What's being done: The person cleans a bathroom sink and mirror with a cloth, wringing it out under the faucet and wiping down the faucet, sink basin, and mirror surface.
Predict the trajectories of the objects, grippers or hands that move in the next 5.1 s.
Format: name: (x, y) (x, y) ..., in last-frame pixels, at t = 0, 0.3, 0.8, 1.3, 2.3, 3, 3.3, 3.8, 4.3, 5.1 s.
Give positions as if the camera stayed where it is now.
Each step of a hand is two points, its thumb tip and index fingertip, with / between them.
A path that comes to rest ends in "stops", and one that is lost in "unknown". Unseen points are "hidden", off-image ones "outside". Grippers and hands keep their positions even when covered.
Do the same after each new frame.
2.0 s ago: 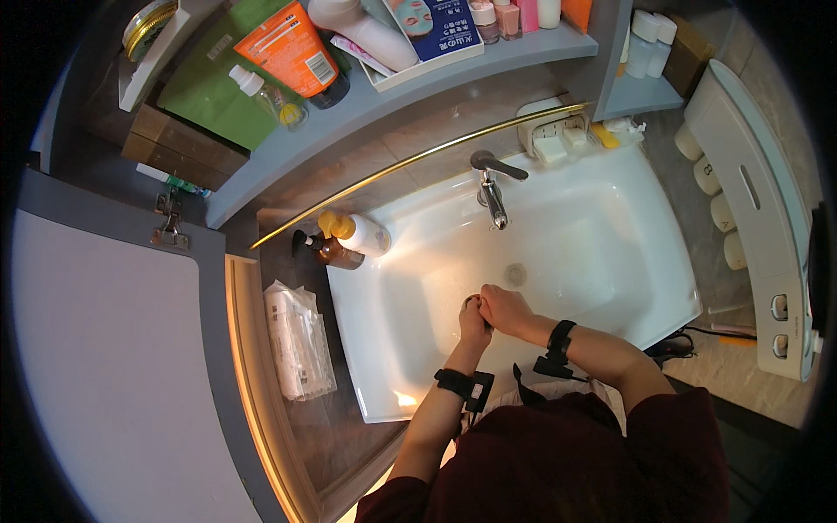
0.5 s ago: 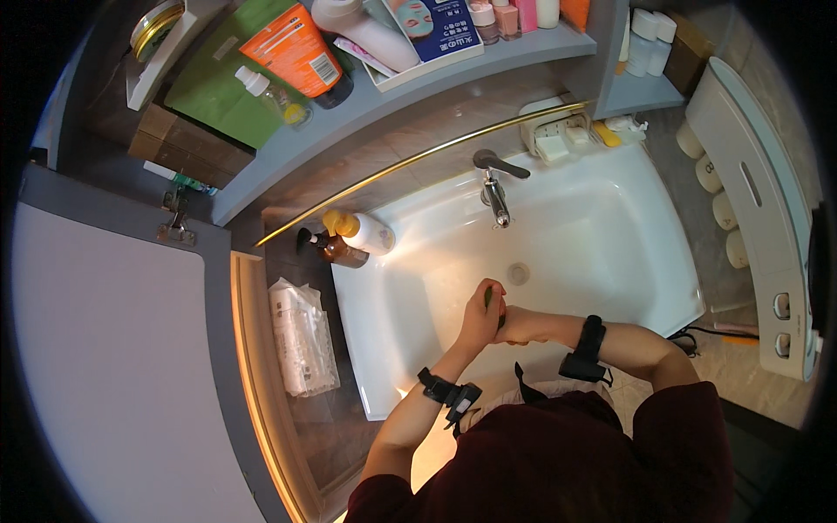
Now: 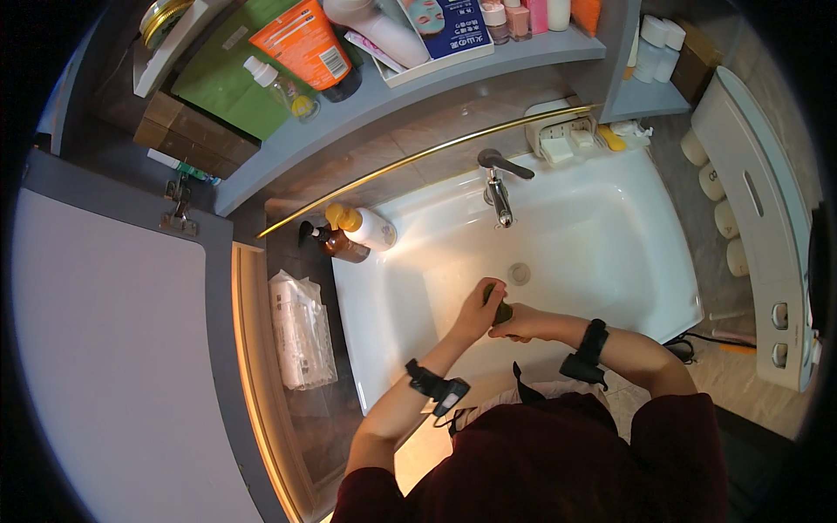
green cleaning cloth: (500, 309) (518, 299) (509, 329) (514, 318) (487, 319) (444, 327) (453, 326) (457, 329) (450, 336) (417, 320)
left hand: (500, 286)/(499, 283) (486, 321)/(498, 298) (500, 331)/(518, 322) (509, 318)/(508, 312) (476, 329)/(471, 318) (443, 341)/(431, 324) (452, 339)/(440, 322) (454, 342)/(442, 326) (451, 348)/(437, 331) (421, 332)/(406, 314)
right hand: (493, 334)/(508, 333) (512, 326)/(527, 329) (504, 357)/(515, 351) (509, 336)/(515, 330) (503, 329)/(506, 304) (525, 303)/(524, 286) (523, 302)/(524, 282) (523, 304)/(524, 280) (548, 305)/(550, 282) (481, 295)/(489, 270)

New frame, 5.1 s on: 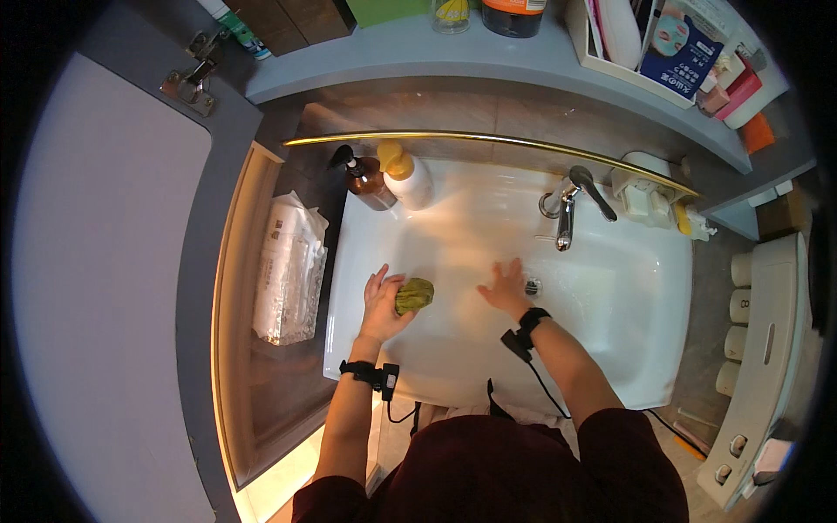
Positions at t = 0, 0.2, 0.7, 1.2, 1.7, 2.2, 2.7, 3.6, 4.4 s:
right hand: (479, 289)/(495, 266) (442, 332)/(440, 310) (552, 335)/(557, 325) (500, 295)/(510, 277) (512, 345)/(515, 330) (567, 289)/(582, 281) (455, 336)/(444, 318) (551, 314)/(567, 295) (517, 287)/(520, 274)

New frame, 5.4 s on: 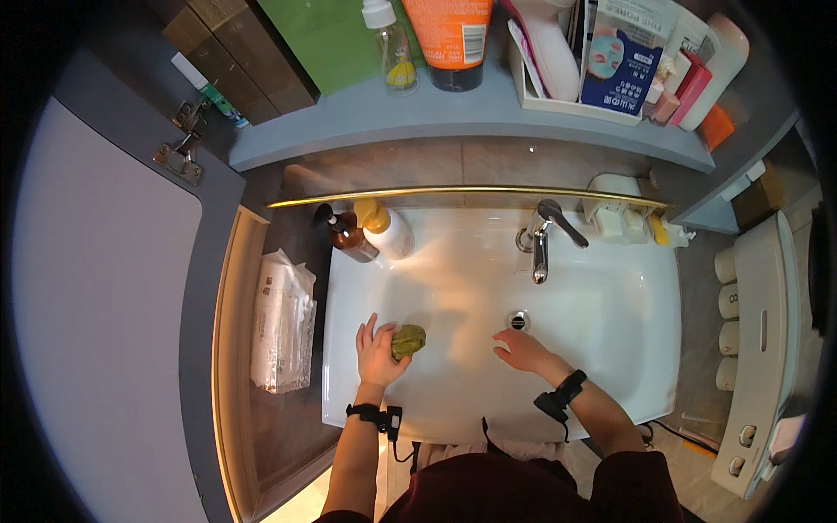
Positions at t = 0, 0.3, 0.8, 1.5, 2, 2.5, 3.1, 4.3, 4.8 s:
green cleaning cloth: (407, 341) (408, 337) (511, 378) (517, 368) (500, 376) (498, 365) (524, 311) (563, 217) (471, 261)
left hand: (405, 353)/(397, 329) (404, 351)/(396, 328) (493, 376)/(514, 362) (494, 373)/(533, 357) (487, 376)/(495, 363) (488, 364)/(487, 357) (498, 337)/(499, 299) (464, 339)/(460, 315) (411, 345)/(409, 331)
right hand: (496, 349)/(495, 338) (504, 347)/(501, 342) (503, 388)/(489, 356) (508, 392)/(511, 386) (490, 398)/(502, 393) (491, 382)/(502, 373) (533, 325)/(542, 295) (563, 241)/(573, 205) (487, 276)/(470, 251)

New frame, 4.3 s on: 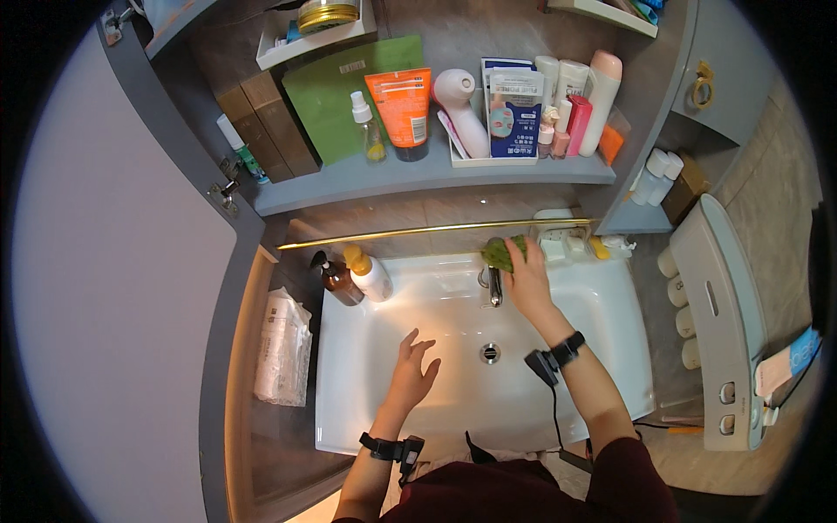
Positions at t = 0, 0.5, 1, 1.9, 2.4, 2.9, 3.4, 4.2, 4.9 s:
green cleaning cloth: (504, 252) (435, 299) (421, 282) (517, 291) (610, 289) (632, 389) (506, 430) (343, 379) (356, 416)
left hand: (435, 363)/(429, 343) (391, 377)/(389, 365) (395, 381)/(393, 371) (451, 370)/(452, 360) (481, 377)/(483, 368) (472, 381)/(476, 371) (411, 385)/(413, 374) (326, 433)/(324, 421) (336, 414)/(328, 398)
right hand: (508, 272)/(510, 241) (449, 310)/(432, 289) (405, 305)/(413, 290) (513, 311)/(521, 284) (591, 300)/(607, 286) (614, 396)/(635, 388) (506, 456)/(504, 429) (351, 407)/(332, 386) (370, 448)/(348, 433)

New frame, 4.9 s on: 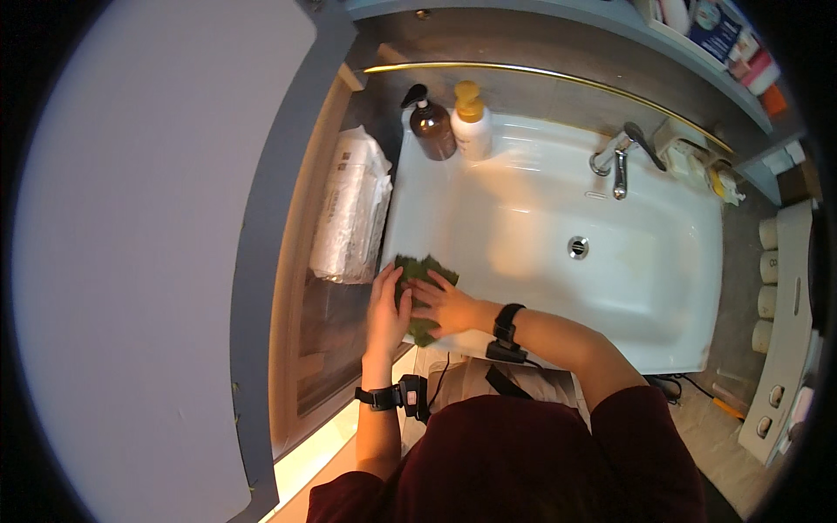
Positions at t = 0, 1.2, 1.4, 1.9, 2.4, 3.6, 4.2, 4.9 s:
green cleaning cloth: (424, 294) (697, 233) (660, 156) (624, 148) (621, 174) (605, 178) stops
left hand: (407, 292)/(400, 270) (512, 260)/(513, 243) (508, 254)/(510, 236) (523, 247)/(523, 229) (540, 250)/(542, 234) (506, 265)/(501, 251) (456, 268)/(448, 242) unknown
right hand: (433, 335)/(410, 314) (690, 241)/(703, 231) (652, 178)/(669, 156) (628, 179)/(633, 152) (605, 193)/(619, 167) (594, 199)/(601, 176) stops

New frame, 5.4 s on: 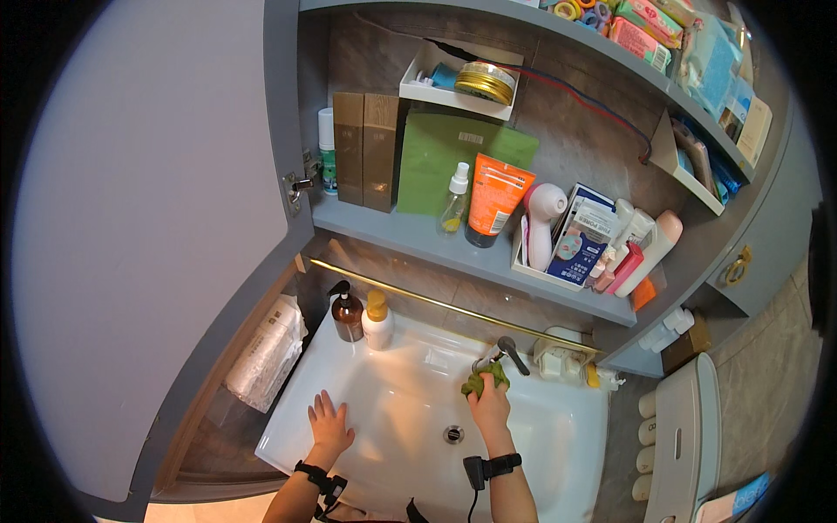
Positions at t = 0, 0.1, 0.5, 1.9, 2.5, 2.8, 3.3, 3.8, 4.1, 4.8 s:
green cleaning cloth: (485, 379) (485, 379) (485, 379) (485, 379) (485, 379) (485, 383) (450, 302) (510, 353) (493, 348) (502, 360)
right hand: (472, 394)/(482, 376) (472, 394)/(482, 376) (471, 394)/(483, 376) (471, 394)/(483, 376) (473, 393)/(484, 375) (471, 403)/(479, 383) (460, 331)/(464, 300) (502, 377)/(516, 351) (494, 352)/(510, 334) (503, 364)/(519, 344)

